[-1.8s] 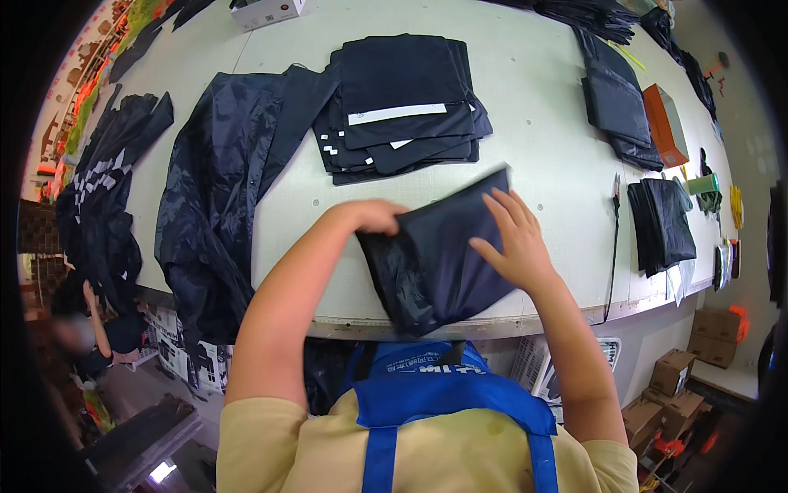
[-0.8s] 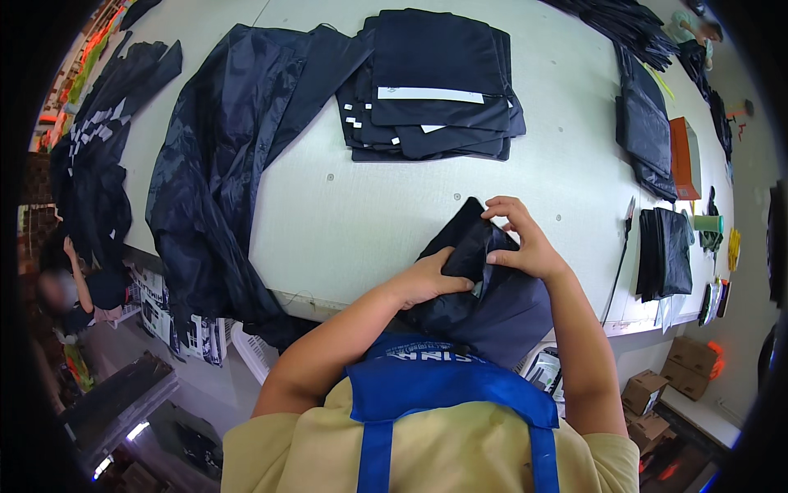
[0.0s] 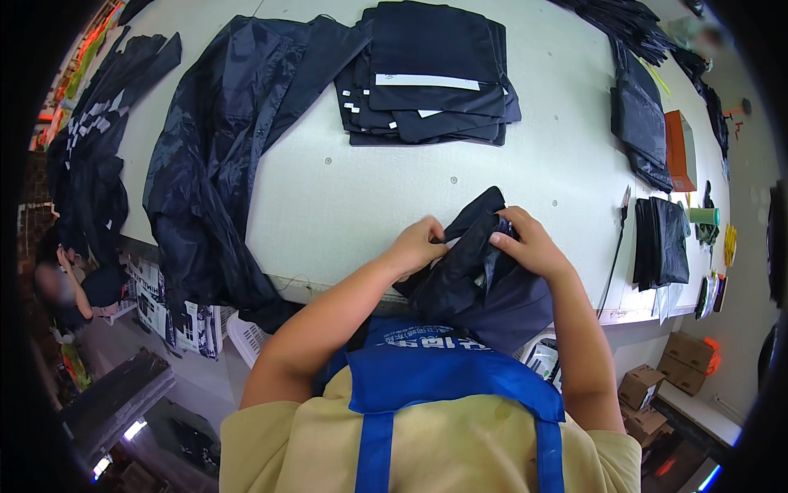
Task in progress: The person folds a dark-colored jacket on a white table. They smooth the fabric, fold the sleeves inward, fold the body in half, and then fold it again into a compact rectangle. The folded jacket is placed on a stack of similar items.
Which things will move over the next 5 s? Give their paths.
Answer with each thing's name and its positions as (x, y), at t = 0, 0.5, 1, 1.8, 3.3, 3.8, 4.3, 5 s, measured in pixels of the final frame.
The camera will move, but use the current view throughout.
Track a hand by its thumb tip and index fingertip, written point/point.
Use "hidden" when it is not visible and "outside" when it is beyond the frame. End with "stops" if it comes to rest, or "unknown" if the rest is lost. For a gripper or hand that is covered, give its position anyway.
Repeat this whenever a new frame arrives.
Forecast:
dark zippered pouch with printed front: (480, 274) (497, 271) (488, 260) (488, 255) (596, 335) (586, 411) (578, 367) hidden
left hand: (446, 247)/(441, 237) (469, 234)/(469, 229) (413, 266)/(406, 255) (431, 250)/(434, 242) (517, 325)/(526, 278) (512, 397)/(536, 369) (411, 354)/(412, 335) (353, 333)/(350, 332)
right hand: (490, 242)/(498, 217) (476, 234)/(509, 187) (460, 296)/(473, 261) (449, 258)/(455, 230) (501, 334)/(576, 305) (577, 457)/(576, 456) (481, 352)/(482, 339) (440, 357)/(437, 349)

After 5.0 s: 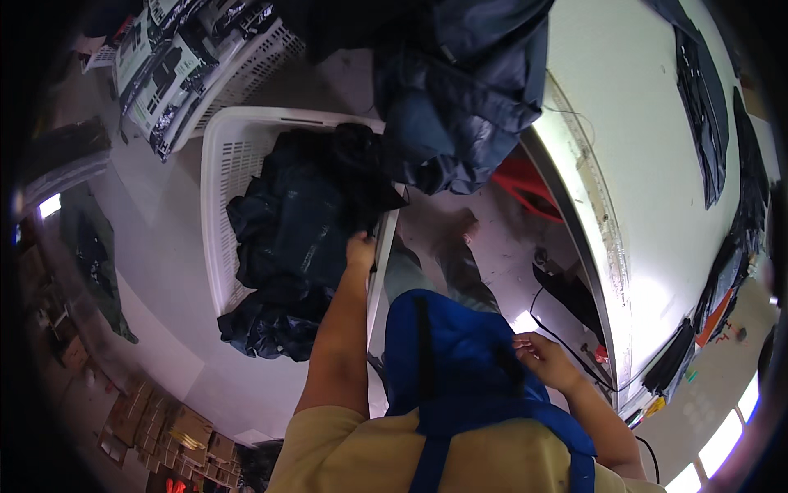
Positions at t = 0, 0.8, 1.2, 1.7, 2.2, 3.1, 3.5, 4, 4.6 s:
navy hooded rain jacket: (462, 86) outside (448, 49) (481, 2) (643, 63) (635, 107) (632, 108) (637, 109) (622, 99)
left hand: (373, 236)/(365, 231) (687, 170)/outside unknown
right hand: (520, 354)/(516, 340) (552, 321)/(562, 256) (698, 116)/(656, 96) unknown

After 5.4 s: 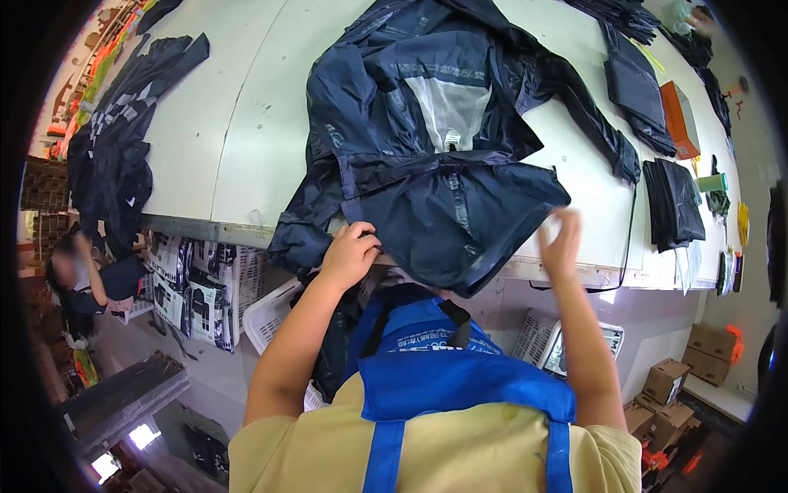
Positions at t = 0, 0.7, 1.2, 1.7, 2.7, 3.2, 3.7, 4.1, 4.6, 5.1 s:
navy hooded rain jacket: (431, 129) (433, 134) (434, 135) (432, 138) (438, 130) (439, 127) (440, 121) (433, 129) (429, 124) (432, 112)
left hand: (372, 252)/(378, 242) (381, 249)/(385, 247) (361, 245)/(359, 237) (367, 254)/(368, 248) (426, 262)/(416, 229) (471, 264)/(480, 224) (437, 189)/(424, 159) (450, 250)/(462, 215) (451, 242)/(462, 217) (441, 260)/(444, 242)
right hand: (534, 237)/(543, 221) (464, 287)/(463, 271) (549, 244)/(545, 225) (554, 214)/(552, 219) (442, 271)/(441, 241) (523, 241)/(546, 233) (460, 266)/(451, 232) (500, 275)/(483, 243) (484, 266)/(480, 251) (473, 233)/(493, 217)

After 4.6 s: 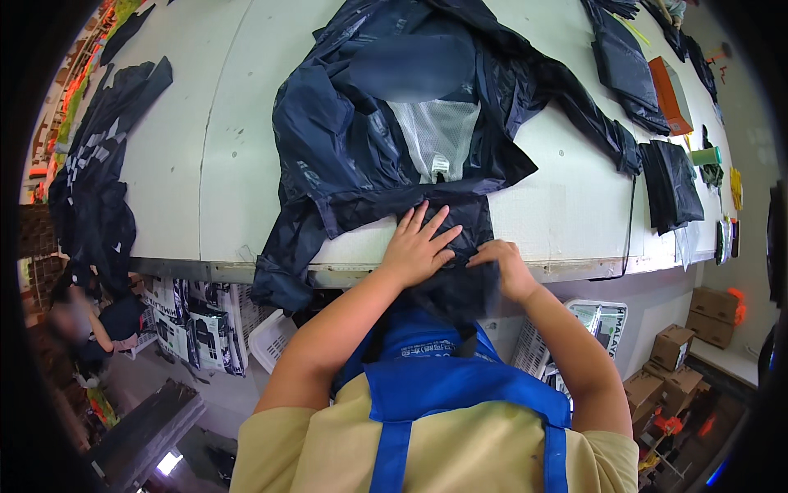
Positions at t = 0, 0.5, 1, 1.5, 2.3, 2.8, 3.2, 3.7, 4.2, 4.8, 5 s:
navy hooded rain jacket: (412, 129) (414, 116) (413, 111) (409, 110) (407, 99) (410, 91) (409, 98) (415, 108) (417, 112) (431, 113) (437, 117)
left hand: (450, 254)/(458, 226) (442, 274)/(442, 256) (440, 251)/(443, 236) (439, 230)/(439, 215) (433, 203)/(431, 192) (428, 177)/(426, 159) (408, 187)/(410, 174) (480, 206)/(480, 201) (489, 210)/(479, 210) (340, 192)/(333, 196) (316, 226)/(293, 208)
right hand: (486, 272)/(480, 258) (471, 240)/(490, 221) (458, 240)/(463, 231) (456, 223)/(451, 202) (460, 196)/(462, 170) (479, 187)/(476, 161) (474, 189)/(481, 180) (504, 208)/(498, 190) (498, 213)/(495, 199) (521, 223)/(525, 219) (538, 228)/(540, 223)

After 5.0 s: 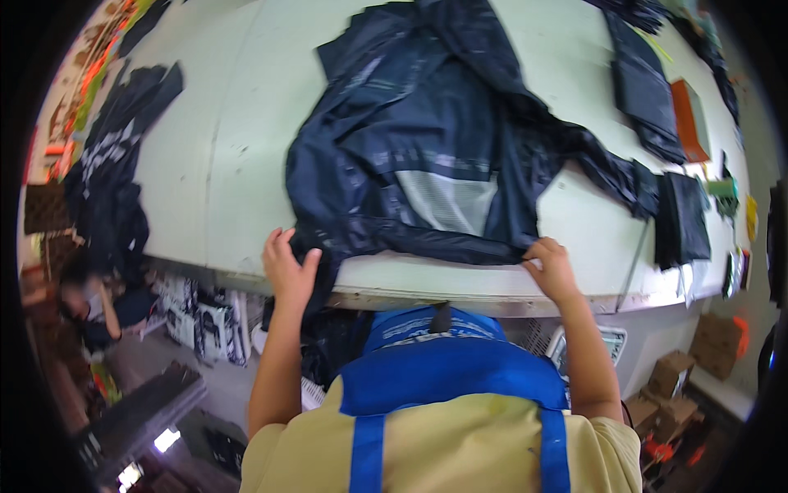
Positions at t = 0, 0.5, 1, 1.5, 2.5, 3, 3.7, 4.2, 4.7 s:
navy hooded rain jacket: (431, 148) (409, 154) (413, 142) (437, 120) (462, 134) (474, 131) (443, 146) (420, 160) (417, 161)
thread snips on black cord: hidden hidden hidden hidden (651, 183) (633, 206) (590, 214) (476, 236) (446, 299)
left hand: (310, 249)/(289, 232) (315, 241)/(325, 217) (375, 146)/(375, 106) (465, 202)/(469, 165) (459, 249)/(445, 251) (462, 237)/(469, 217) (423, 254)/(420, 238) (424, 309)/(420, 278) (411, 294)/(422, 283)
right hand: (527, 264)/(531, 259) (412, 258)/(393, 211) (501, 230)/(489, 165) (468, 221)/(442, 223) (627, 147)/(634, 134) (631, 212)/(636, 215) (467, 301)/(485, 287) (455, 273)/(464, 242) (446, 302)/(441, 293)

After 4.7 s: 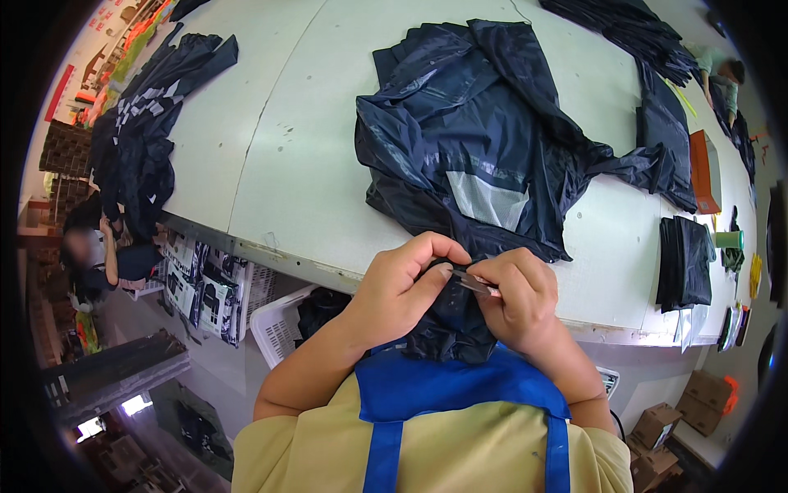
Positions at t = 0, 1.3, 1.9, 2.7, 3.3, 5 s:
thread snips on black cord: (475, 283) (496, 278) (509, 278) (520, 260) (506, 278) (621, 269)
left hand: (449, 268)/(460, 260) (453, 273)/(467, 262) (455, 271)/(469, 258) (457, 264)/(465, 250) (460, 262)/(465, 253) (454, 249)/(455, 246)
right hand: (477, 284)/(477, 270) (503, 298)/(513, 266) (510, 298)/(520, 265) (519, 284)/(529, 255) (506, 297)/(515, 266) (490, 281)/(496, 266)

